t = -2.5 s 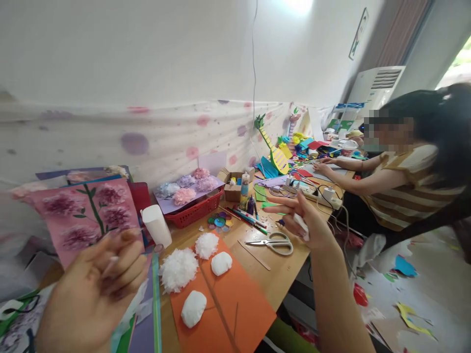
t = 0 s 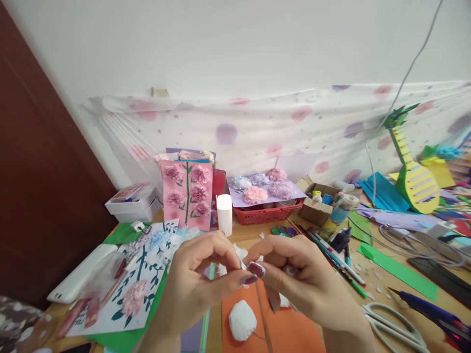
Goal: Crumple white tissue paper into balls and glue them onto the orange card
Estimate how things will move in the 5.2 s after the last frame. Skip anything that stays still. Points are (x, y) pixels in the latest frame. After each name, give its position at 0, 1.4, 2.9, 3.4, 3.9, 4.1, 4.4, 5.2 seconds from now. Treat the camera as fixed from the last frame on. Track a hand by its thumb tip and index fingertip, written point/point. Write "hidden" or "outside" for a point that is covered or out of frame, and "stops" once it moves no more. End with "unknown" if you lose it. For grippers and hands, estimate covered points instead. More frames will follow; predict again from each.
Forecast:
small white tissue paper square: (244, 267) (246, 248) (245, 244) (241, 244) (236, 246) (240, 248) (238, 241) (237, 229)
white tissue paper strip: hidden (292, 263) (283, 272) (274, 273) (271, 273) hidden hidden hidden
left hand: (251, 269)/(240, 276) (234, 256)/(245, 258) (222, 255)/(229, 257) (245, 251)/(240, 257) (228, 236)/(232, 257) (231, 241)/(237, 249) (223, 238)/(228, 246) (229, 236)/(227, 258)
right hand: (248, 268)/(246, 274) (250, 260)/(242, 255) (254, 231)/(247, 244) (247, 236)/(239, 245) (247, 231)/(242, 249) (243, 239)/(243, 253) (245, 240)/(237, 253) (236, 245)/(242, 256)

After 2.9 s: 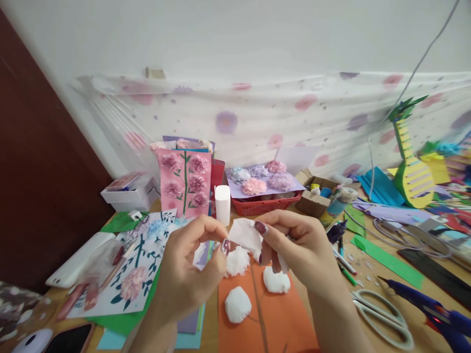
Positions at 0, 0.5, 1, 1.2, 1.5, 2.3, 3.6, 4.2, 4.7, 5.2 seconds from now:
small white tissue paper square: (244, 233) (240, 233) (235, 236) (239, 238) (237, 230) (237, 219) (257, 216) (292, 305) (289, 346) outside
white tissue paper strip: (283, 261) (273, 262) (270, 262) hidden hidden hidden hidden outside outside outside
thin white tissue paper piece: hidden hidden hidden hidden hidden hidden (200, 218) (157, 259) hidden hidden
left hand: (220, 244)/(227, 246) (244, 240)/(238, 246) (227, 225)/(230, 246) (229, 230)/(236, 238) (222, 228)/(227, 235) (228, 225)/(226, 247) (196, 222)/(193, 235) (165, 259)/(164, 271) outside/(290, 336) outside
right hand: (254, 220)/(246, 234) (247, 225)/(238, 234) (247, 221)/(241, 239) (243, 228)/(241, 242) (244, 230)/(236, 242) (235, 235)/(241, 245) (266, 213)/(270, 230) (298, 302)/(306, 317) (291, 343)/outside outside

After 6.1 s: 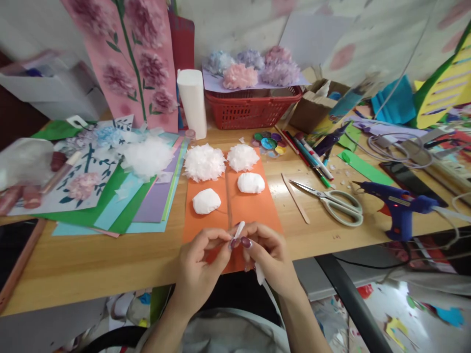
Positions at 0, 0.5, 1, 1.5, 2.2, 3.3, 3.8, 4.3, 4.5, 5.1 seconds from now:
small white tissue paper square: (238, 231) (240, 233) (233, 234) (229, 231) (227, 231) (231, 231) (232, 232) (239, 235) (236, 233) (227, 234)
left hand: (231, 241)/(231, 241) (232, 245)/(229, 248) (221, 232)/(216, 227) (219, 228)/(223, 233) (218, 224)/(219, 232) (213, 215)/(215, 226) (216, 226)/(219, 214) (229, 244)/(242, 233) (226, 239)/(239, 236) (215, 230)/(221, 228)
right hand: (241, 236)/(239, 246) (241, 234)/(239, 245) (237, 238)/(230, 247) (233, 240)/(228, 247) (233, 241)/(234, 251) (240, 240)/(242, 251) (242, 237)/(243, 246) (240, 240)/(241, 246) (238, 241)/(238, 243) (239, 237)/(242, 244)

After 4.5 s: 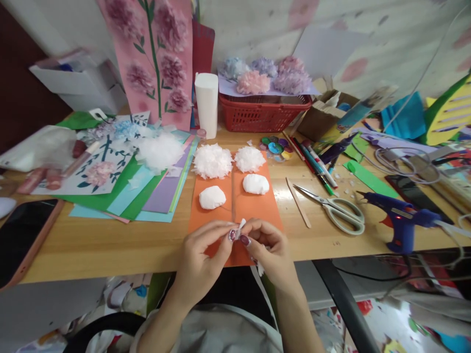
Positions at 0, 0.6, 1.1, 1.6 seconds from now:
small white tissue paper square: (240, 228) (231, 229) (196, 210) (229, 221)
white tissue paper strip: (260, 271) (258, 269) (259, 267) (264, 261)
left hand: (230, 233)/(243, 231) (220, 224)/(226, 223) (190, 209)/(194, 208) (226, 221)/(227, 217)
right hand: (241, 236)/(241, 238) (243, 232)/(244, 240) (244, 231)/(244, 238) (259, 219)/(239, 229)

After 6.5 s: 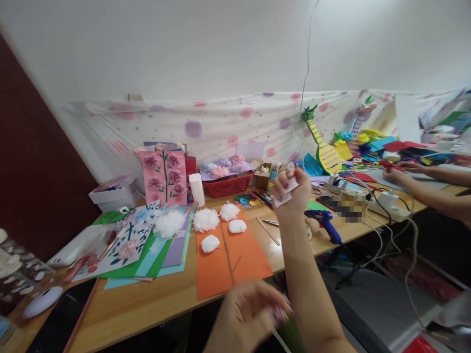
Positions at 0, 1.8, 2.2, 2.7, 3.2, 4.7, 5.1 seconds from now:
small white tissue paper square: (283, 191) (228, 235) (228, 243) (228, 252) (229, 251) (227, 247) (226, 246)
left hand: (282, 313)/(286, 312) (222, 237)/(226, 241) (224, 244)/(225, 251) (229, 253)/(227, 250) (225, 252)/(225, 249) (224, 253)/(222, 254) (219, 248)/(220, 250)
right hand: (294, 168)/(295, 177) (227, 225)/(223, 228) (232, 231)/(227, 230) (228, 246)/(228, 239) (231, 246)/(230, 239) (229, 242)/(231, 254) (232, 240)/(236, 251)

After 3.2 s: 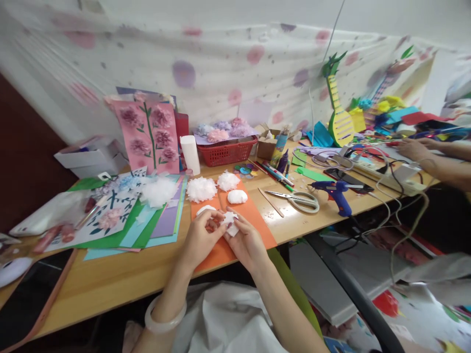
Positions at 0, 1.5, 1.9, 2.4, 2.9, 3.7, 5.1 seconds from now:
small white tissue paper square: (230, 223) (227, 218) (226, 217) (223, 212) (227, 214) (227, 220) (226, 218)
right hand: (232, 217)/(231, 209) (230, 212)/(232, 225) (235, 210)/(238, 223) (233, 212)/(230, 221) stops

